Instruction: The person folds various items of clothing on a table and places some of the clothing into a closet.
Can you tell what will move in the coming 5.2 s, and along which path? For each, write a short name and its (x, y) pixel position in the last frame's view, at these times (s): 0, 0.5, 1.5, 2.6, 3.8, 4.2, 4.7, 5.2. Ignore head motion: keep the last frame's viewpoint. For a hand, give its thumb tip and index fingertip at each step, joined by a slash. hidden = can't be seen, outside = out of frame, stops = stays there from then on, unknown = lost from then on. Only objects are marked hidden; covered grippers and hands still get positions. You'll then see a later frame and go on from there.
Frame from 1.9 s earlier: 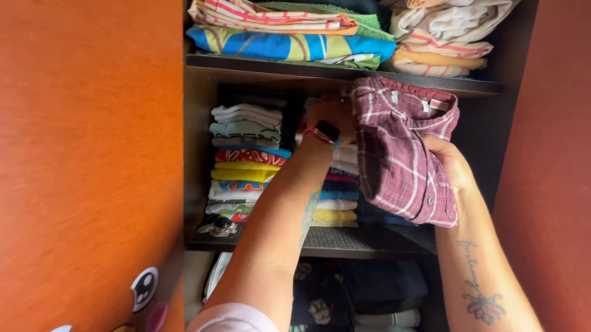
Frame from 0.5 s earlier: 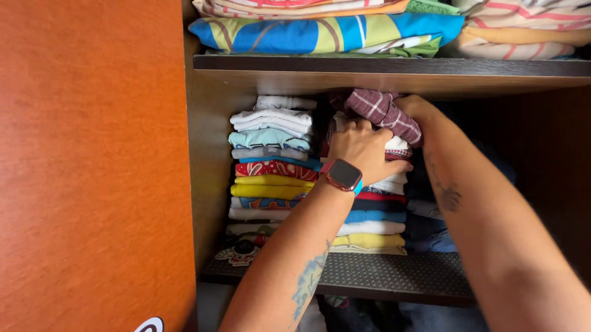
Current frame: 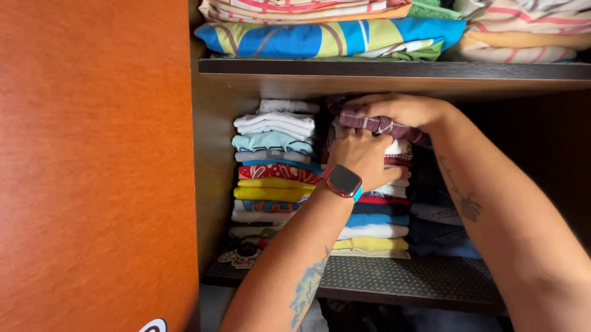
maroon plaid shirt: (380, 123) (365, 117) (378, 106) (365, 100) (366, 105) (366, 105) (366, 105) hidden
left hand: (402, 171)/(387, 151) (408, 170)/(386, 149) (339, 124)/(345, 119) (410, 163)/(404, 117) (403, 200)/(400, 160) (381, 246)/(384, 230) outside unknown
right hand: (353, 112)/(343, 104) (364, 142)/(337, 113) (404, 109)/(402, 105) (397, 91)/(385, 96) (406, 149)/(419, 157) (461, 159)/(458, 158) outside outside

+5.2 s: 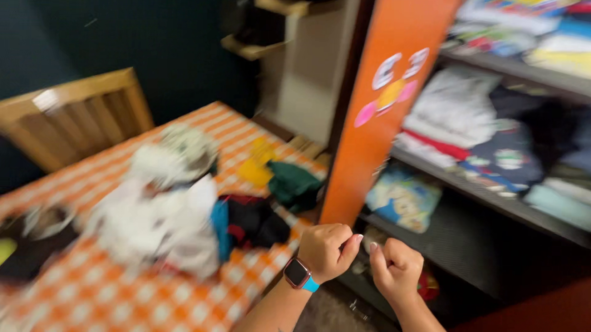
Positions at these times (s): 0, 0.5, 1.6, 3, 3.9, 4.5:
white garment with red and black print: (157, 226) (157, 226) (101, 251) (108, 233) (110, 240) (110, 240)
black garment with red trim: (256, 221) (256, 221) (256, 221) (232, 180) (69, 315) outside
left hand: (361, 236)/(343, 249) (248, 301)/(239, 320) (82, 308)/(68, 303) (145, 267)/(133, 253) outside outside
right hand: (378, 244)/(393, 270) (260, 296)/(280, 312) (174, 267)/(171, 259) (238, 181)/(238, 180) (115, 318)/(100, 319) outside

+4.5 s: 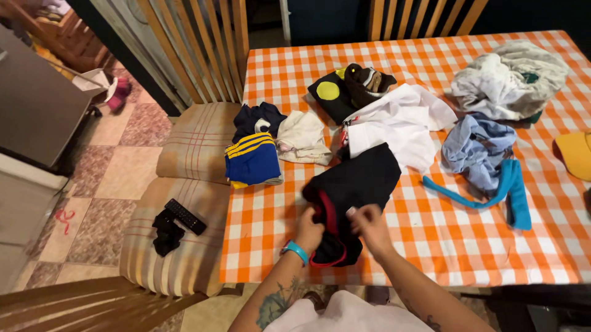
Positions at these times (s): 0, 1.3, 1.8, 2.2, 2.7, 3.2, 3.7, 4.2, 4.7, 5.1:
black garment with red trim: (351, 198) (387, 220) (389, 227) (373, 227) (376, 227) (338, 211) (315, 215) (386, 178) (375, 199) (372, 207)
left hand: (329, 227)/(321, 212) (321, 214)/(308, 198) (330, 214)/(330, 199) (274, 224)/(258, 211) (317, 226)/(317, 211) (248, 181)/(258, 183) (209, 191)/(210, 184) (238, 167)/(243, 163) (292, 231)/(289, 213) (295, 246)/(299, 239)
right hand: (352, 213)/(357, 214) (445, 204)/(456, 206) (444, 221)/(453, 223) (451, 220)/(468, 214) (457, 214)/(466, 210) (426, 225)/(420, 194) (419, 197)/(425, 188) (515, 167)/(498, 146) (450, 211)/(459, 205) (449, 227)/(448, 214)

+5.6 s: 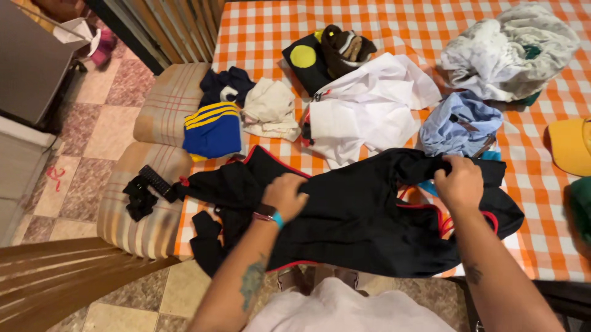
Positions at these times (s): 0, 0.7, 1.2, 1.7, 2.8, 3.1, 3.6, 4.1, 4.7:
white garment with red and black print: (369, 108) (389, 85) (380, 96) stops
black garment with red trim: (342, 217) (358, 213) (358, 213) (363, 218) (365, 217) (362, 215) (361, 211) (353, 189) (347, 210)
turquoise fabric strip: (490, 157) (490, 157) (490, 157) (480, 165) (535, 136) stops
light blue shirt: (460, 125) (467, 122) (490, 125) (477, 128) stops
left hand: (303, 195)/(304, 181) (390, 125)/(384, 115) (396, 157)/(384, 148) (375, 159)/(381, 156) (262, 218)/(252, 199) (257, 200)/(261, 177) (273, 172)/(277, 153) (299, 203)/(294, 202) (279, 252)/(280, 246)
right hand: (446, 171)/(446, 158) (453, 170)/(471, 169) (569, 111)/(564, 118) (510, 175)/(504, 168) (530, 189)/(538, 185) (440, 182)/(435, 168) (437, 168)/(434, 166) (403, 195)/(405, 187) (411, 244)/(414, 236)

